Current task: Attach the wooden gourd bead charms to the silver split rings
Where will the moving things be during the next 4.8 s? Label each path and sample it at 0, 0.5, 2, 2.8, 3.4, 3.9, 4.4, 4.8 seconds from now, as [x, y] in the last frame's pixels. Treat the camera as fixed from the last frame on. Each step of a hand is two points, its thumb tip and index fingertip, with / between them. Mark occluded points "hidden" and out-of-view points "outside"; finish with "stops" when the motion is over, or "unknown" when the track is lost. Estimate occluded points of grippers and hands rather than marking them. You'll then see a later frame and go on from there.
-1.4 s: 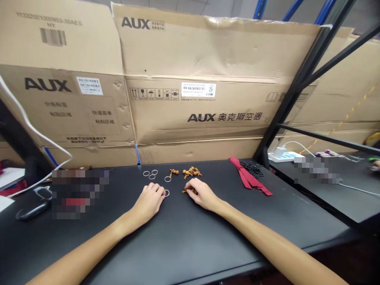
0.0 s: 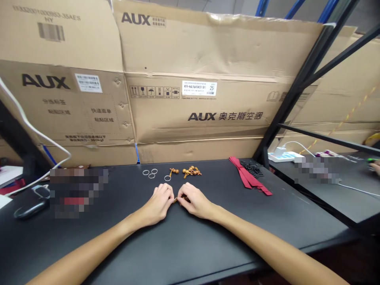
wooden gourd bead charm: [177, 199] [180, 203] [177, 196] [176, 197] [177, 193] stops

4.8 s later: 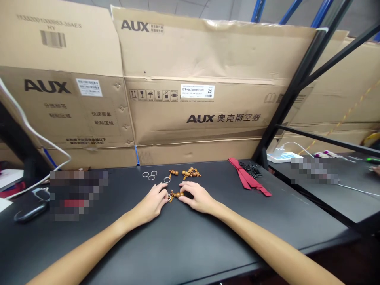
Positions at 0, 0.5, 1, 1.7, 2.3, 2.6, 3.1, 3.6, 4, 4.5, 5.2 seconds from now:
silver split ring: [169, 197] [170, 197] [168, 196] [166, 178] stops
wooden gourd bead charm: [177, 195] [176, 202] [177, 194] [172, 174] stops
silver split ring: [151, 177] [151, 177] [151, 177] [151, 177] [151, 177] [151, 177] [151, 177] [162, 183] [173, 193] [167, 199] [172, 203]
wooden gourd bead charm: hidden hidden hidden hidden hidden hidden [184, 174] [185, 174] [186, 177] [182, 197] [181, 197]
left hand: [166, 198]/[167, 203] [168, 200]/[167, 203] [167, 199]/[166, 202] [168, 201]/[166, 189] [170, 203]/[169, 192] [172, 200]/[171, 186] [168, 207]/[170, 193] [165, 198]/[165, 189] [168, 205]/[174, 202] [166, 201]/[168, 205] [175, 206]/[173, 204]
right hand: [180, 199]/[180, 196] [180, 207]/[178, 201] [183, 198]/[182, 189] [181, 201]/[180, 187] [179, 214]/[175, 192] [178, 214]/[174, 192] [183, 210]/[177, 191] [191, 186]/[185, 178] [189, 186]/[185, 183] [183, 197]/[183, 200] [183, 197]/[183, 200]

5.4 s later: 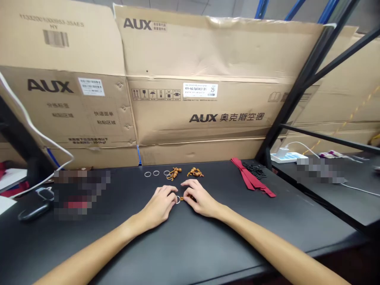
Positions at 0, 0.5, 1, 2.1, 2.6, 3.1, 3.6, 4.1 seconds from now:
silver split ring: [177, 199] [176, 207] [176, 203] [177, 198] [178, 197] [173, 198] stops
left hand: [174, 200]/[177, 204] [170, 200]/[175, 206] [172, 205]/[174, 207] [177, 197]/[176, 205] [178, 197]/[177, 206] [170, 200]/[170, 204] stops

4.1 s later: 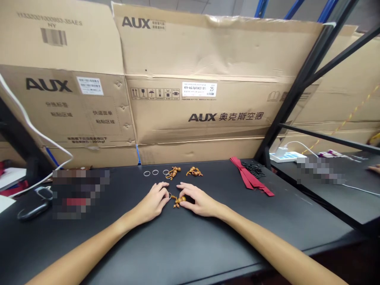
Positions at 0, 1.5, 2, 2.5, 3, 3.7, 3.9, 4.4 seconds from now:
silver split ring: [169, 196] [169, 197] [169, 197] [169, 197] [170, 189] [176, 179] stops
wooden gourd bead charm: [180, 200] [181, 195] [181, 195] [182, 191] [180, 185] [181, 171] stops
left hand: [167, 197]/[167, 202] [167, 198]/[167, 204] [167, 198]/[167, 204] [167, 198]/[167, 204] [169, 199]/[169, 195] [171, 204]/[170, 188] [171, 204]/[170, 189] [160, 188]/[157, 176]
right hand: [182, 203]/[181, 200] [183, 197]/[182, 196] [183, 198]/[181, 196] [185, 192]/[184, 190] [183, 198]/[181, 190] [181, 209]/[177, 189] [181, 207]/[177, 188] unknown

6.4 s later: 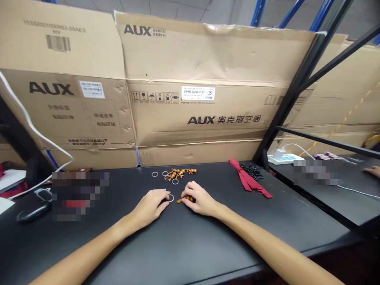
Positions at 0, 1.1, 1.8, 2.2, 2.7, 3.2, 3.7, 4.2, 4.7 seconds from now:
silver split ring: [170, 198] hidden [175, 202] [175, 203] [175, 203] [175, 205] [169, 204] [167, 200] [167, 198]
wooden gourd bead charm: [186, 198] [184, 207] [184, 202] [181, 202] [180, 203] [180, 201] [179, 197] [178, 195] [179, 193]
left hand: [168, 202]/[170, 202] [171, 203]/[172, 208] [173, 201]/[173, 208] [174, 201]/[174, 209] [175, 201]/[174, 210] [175, 202]/[173, 211] [171, 209]/[168, 206] stops
right hand: [184, 199]/[183, 199] [182, 213]/[178, 209] [181, 202]/[182, 205] [180, 201]/[183, 204] [179, 201]/[182, 203] [179, 204]/[183, 204] [183, 199]/[184, 197] stops

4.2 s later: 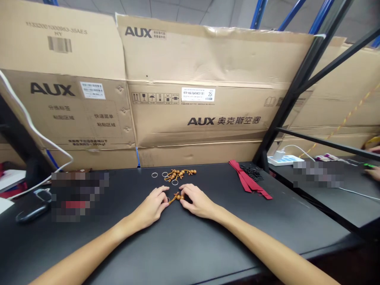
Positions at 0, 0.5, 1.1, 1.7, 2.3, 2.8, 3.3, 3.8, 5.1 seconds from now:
silver split ring: [167, 201] [166, 199] [167, 200] [166, 200] [168, 199] [166, 200] [166, 199] [167, 199] [169, 184]
wooden gourd bead charm: [178, 196] [179, 194] [178, 197] [177, 198] [180, 194] [179, 198] [176, 207] [180, 194] [180, 178]
left hand: [167, 202]/[167, 207] [166, 201]/[165, 206] [167, 203]/[166, 205] [167, 203]/[165, 206] [165, 200]/[166, 205] [167, 203]/[166, 204] [166, 201]/[164, 205] [167, 204]/[166, 205] [165, 197]/[163, 186]
right hand: [182, 200]/[183, 200] [183, 199]/[184, 199] [182, 202]/[183, 201] [182, 203]/[183, 202] [184, 197]/[186, 198] [183, 204]/[184, 201] [182, 214]/[181, 210] [185, 199]/[185, 199] [186, 194]/[188, 181]

